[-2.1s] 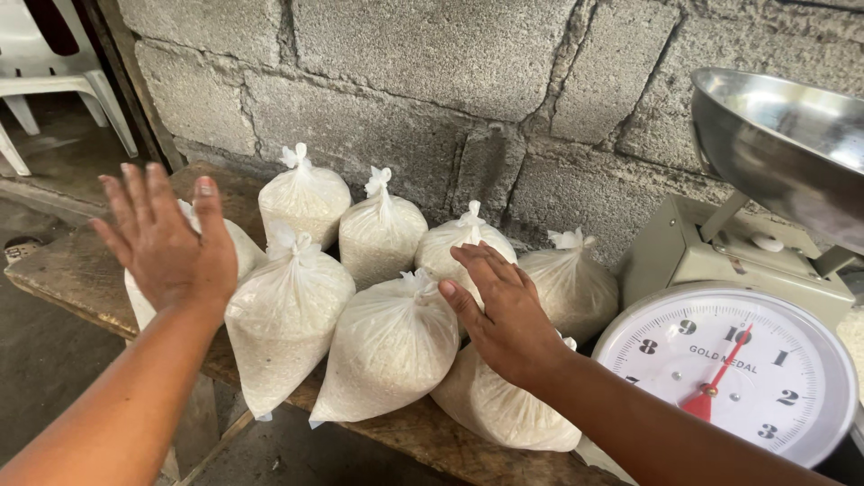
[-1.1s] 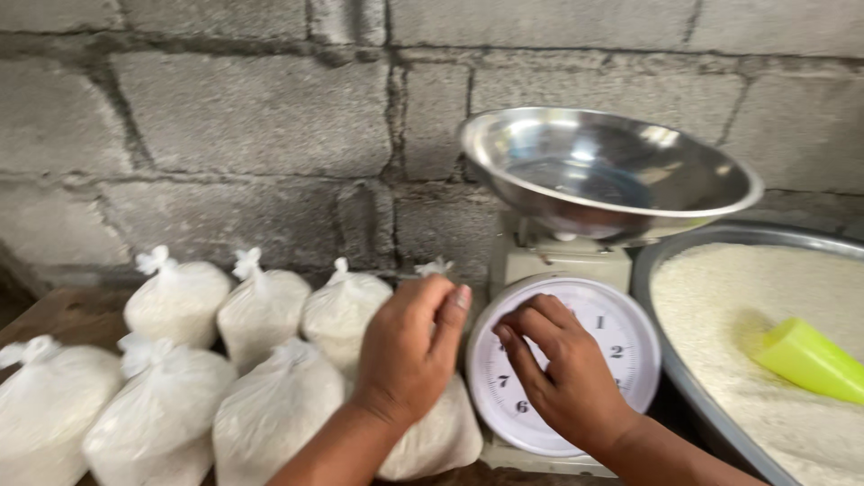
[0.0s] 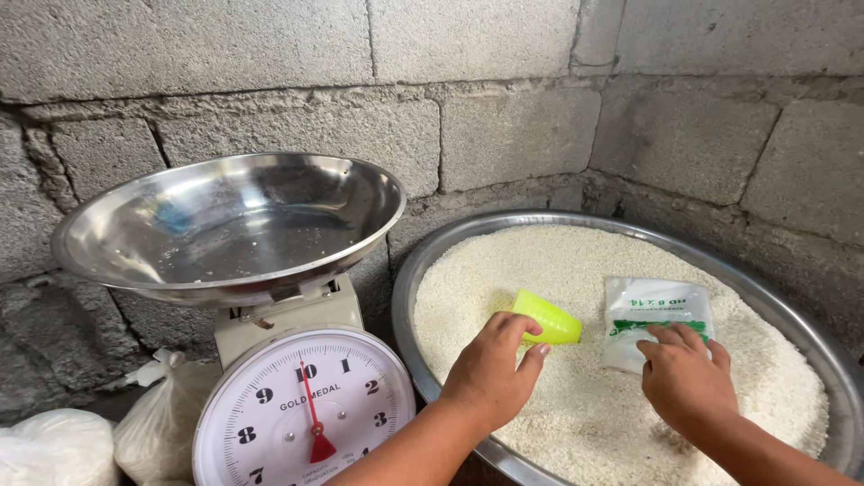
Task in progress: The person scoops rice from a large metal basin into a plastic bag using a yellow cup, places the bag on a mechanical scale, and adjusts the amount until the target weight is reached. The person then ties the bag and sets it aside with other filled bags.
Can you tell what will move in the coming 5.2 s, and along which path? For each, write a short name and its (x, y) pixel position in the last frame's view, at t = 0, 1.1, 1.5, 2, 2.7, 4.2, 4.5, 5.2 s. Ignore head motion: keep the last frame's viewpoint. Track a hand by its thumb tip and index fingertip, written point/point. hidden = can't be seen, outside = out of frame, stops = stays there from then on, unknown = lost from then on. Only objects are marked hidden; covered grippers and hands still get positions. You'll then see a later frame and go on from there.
pack of plastic bags with green print: (656, 321) (654, 311) (600, 237) (483, 240) (445, 295) stops
translucent white plastic bag: hidden hidden hidden (623, 234) (634, 324) (605, 333) (573, 337) (565, 359)
left hand: (541, 351)/(531, 335) (548, 326)/(534, 334) (560, 206)/(609, 256) (523, 234)/(527, 250) (660, 247)/(591, 237) (582, 248)/(571, 248) (536, 250)/(524, 251) (517, 279)/(510, 269)
right hand: (653, 364)/(642, 346) (682, 286)/(670, 279) (622, 211)/(612, 207) (710, 165)/(686, 174) (634, 165)/(622, 185) (571, 230)/(567, 256) (571, 245)/(569, 273) (594, 282)/(566, 280)

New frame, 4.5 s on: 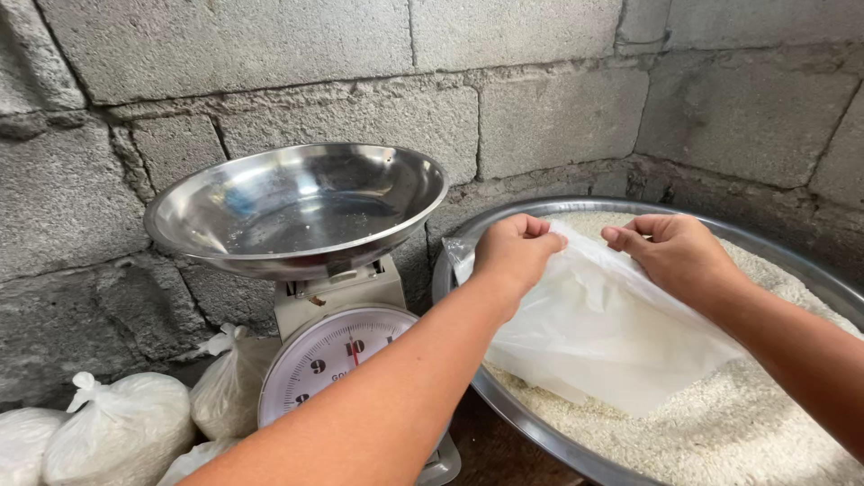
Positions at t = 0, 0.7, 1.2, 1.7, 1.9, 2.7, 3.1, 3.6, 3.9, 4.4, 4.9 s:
translucent white plastic bag: (607, 324) (599, 346) (597, 358) (594, 367) (590, 366) (578, 362) (606, 313) (635, 312) (601, 320) (693, 316) (607, 243)
left hand: (568, 239)/(556, 240) (549, 267)/(541, 258) (547, 277)/(531, 296) (551, 286)/(531, 304) (551, 288)/(532, 305) (538, 277)/(517, 294) (563, 272)/(547, 284) (524, 208)/(535, 218) (508, 209)/(524, 216) (537, 241)/(545, 250) (512, 244)/(541, 266)
right hand: (604, 232)/(602, 261) (628, 270)/(600, 268) (621, 223)/(600, 223) (585, 220)/(570, 219) (578, 220)/(564, 219) (542, 315)/(562, 315) (581, 232)/(586, 244) (671, 165)/(640, 194) (631, 203)/(602, 238) (651, 205)/(614, 229) (610, 219)/(579, 241)

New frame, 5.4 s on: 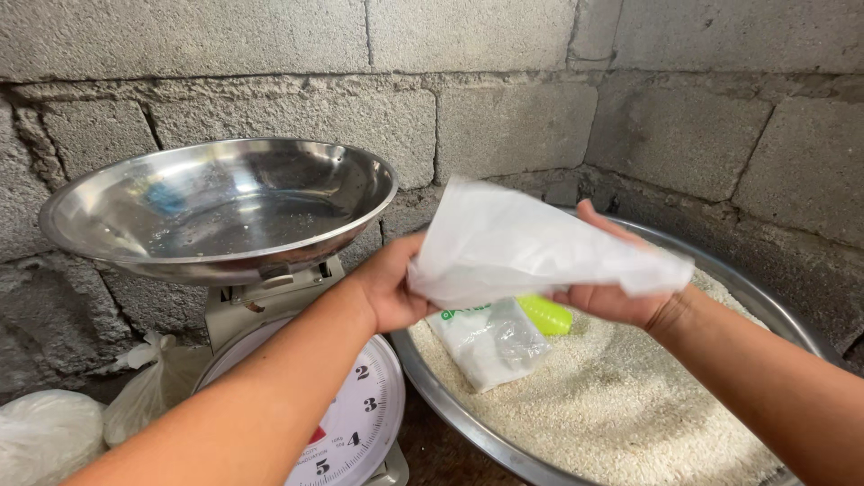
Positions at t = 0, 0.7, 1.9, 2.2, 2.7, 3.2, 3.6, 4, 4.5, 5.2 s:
yellow plastic cup: (545, 315) (545, 315) (545, 315) (562, 299) (539, 285) (543, 293) (581, 281) (625, 309) (610, 298) (623, 302)
translucent white plastic bag: (533, 251) (529, 291) (507, 294) (504, 293) (502, 287) (495, 271) (497, 272) (503, 270) (502, 269) (508, 275)
left hand: (442, 229)/(472, 245) (456, 276)/(458, 257) (477, 288)/(462, 262) (471, 286)/(457, 260) (461, 276)/(444, 256) (444, 257)/(432, 242) (451, 256)/(439, 242) (455, 255)/(443, 241) (459, 252)/(440, 237) (466, 254)/(448, 241)
right hand: (580, 209)/(539, 224) (560, 242)/(582, 265) (580, 303)/(604, 276) (552, 333)/(575, 308) (538, 324)/(541, 287) (542, 339)/(548, 292) (614, 309)/(565, 284) (665, 320)/(597, 308) (591, 337)/(616, 300) (631, 336)/(647, 327)

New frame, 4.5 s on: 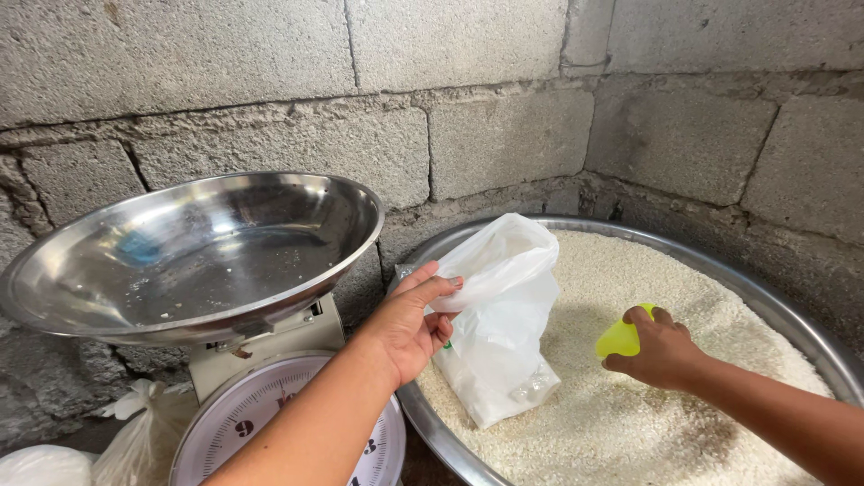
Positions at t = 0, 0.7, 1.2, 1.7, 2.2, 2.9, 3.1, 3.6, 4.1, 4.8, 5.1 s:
yellow plastic cup: (621, 337) (635, 345) (603, 354) (704, 310) (653, 370) (578, 370) (564, 354) (582, 323) (591, 325) (612, 260) (603, 247)
translucent white plastic bag: (502, 300) (509, 306) (511, 303) (505, 295) (502, 295) (494, 295) (489, 294) (492, 289) (494, 287) (541, 189) (527, 167)
left hand: (454, 286)/(436, 265) (462, 289)/(444, 270) (467, 288)/(450, 267) (465, 282)/(445, 261) (463, 279)/(441, 259) (457, 280)/(436, 261) (453, 276)/(433, 257) (455, 272)/(430, 251) (458, 271)/(433, 247) (479, 173)/(476, 162) (461, 143)/(456, 134)
right hand: (603, 361)/(628, 319) (646, 359)/(662, 348) (605, 398)/(619, 364) (693, 343)/(715, 292) (632, 380)/(665, 349) (557, 349)/(582, 362) (567, 330)/(595, 352) (610, 306)/(602, 323) (620, 301)/(618, 336) (641, 229)/(637, 264) (635, 209)/(627, 246)

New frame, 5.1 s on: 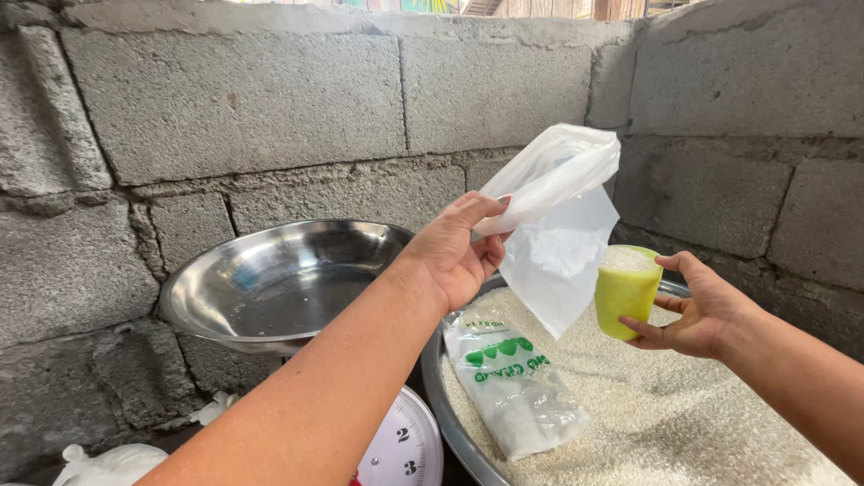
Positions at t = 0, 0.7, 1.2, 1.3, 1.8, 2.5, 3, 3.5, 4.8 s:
yellow plastic cup: (626, 292) (538, 214) (416, 173) (402, 175) (385, 196) (340, 160) (378, 174) (499, 228) (676, 414)
translucent white plastic bag: (556, 223) (310, 160) (325, 260) (325, 258) (346, 266) (336, 268) (326, 251) (323, 257) (325, 246)
left hand: (502, 202)/(497, 194) (268, 119)/(251, 111) (319, 233)/(312, 209) (323, 230)/(319, 204) (357, 212)/(354, 212) (323, 208)/(326, 200) (306, 183)/(317, 172) (233, 172)/(209, 182) (243, 211)/(259, 256)
right hand: (655, 259)/(651, 291) (569, 173)/(558, 214) (434, 121)/(441, 174) (413, 121)/(428, 174) (363, 172)/(403, 176) (333, 212)/(351, 131) (370, 157)/(414, 162) (508, 209)/(528, 233) (673, 424)/(698, 408)

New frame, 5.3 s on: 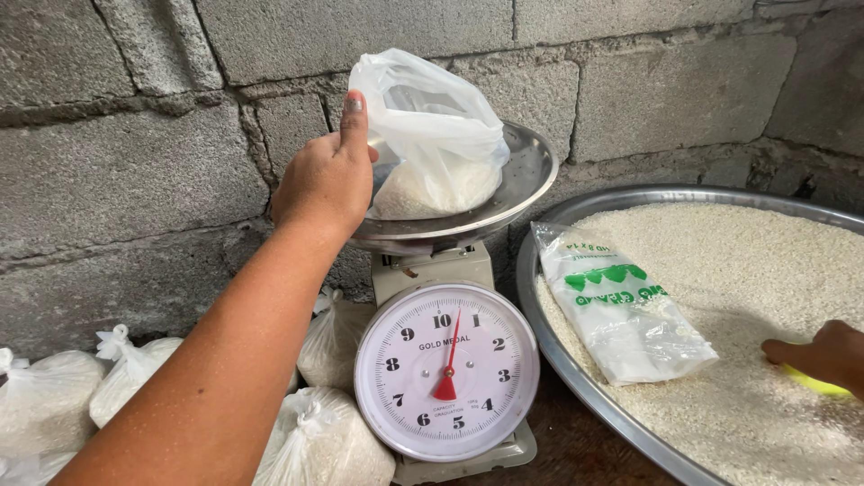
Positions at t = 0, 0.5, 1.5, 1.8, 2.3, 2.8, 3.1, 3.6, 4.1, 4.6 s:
yellow plastic cup: (814, 377) (806, 361) (751, 301) (742, 298) (739, 245) (668, 78) (563, 46) (495, 47) (456, 16) (491, 22)
left hand: (357, 100)/(374, 163) (357, 101)/(377, 166) (359, 102)/(378, 166) (356, 102)/(376, 167) (346, 87)/(341, 133) (400, 25)/(376, 46) (413, 82)/(406, 77) (433, 73)/(416, 61) (440, 62)/(427, 45) (426, 45)/(378, 15)
right hand: (762, 349)/(807, 365) (768, 336)/(796, 348) (794, 282)/(784, 313) (779, 274)/(772, 307) (784, 219)/(766, 249) (727, 17)/(696, 79) outside/(592, 43) outside/(543, 21) (454, 67)/outside (477, 26)/outside

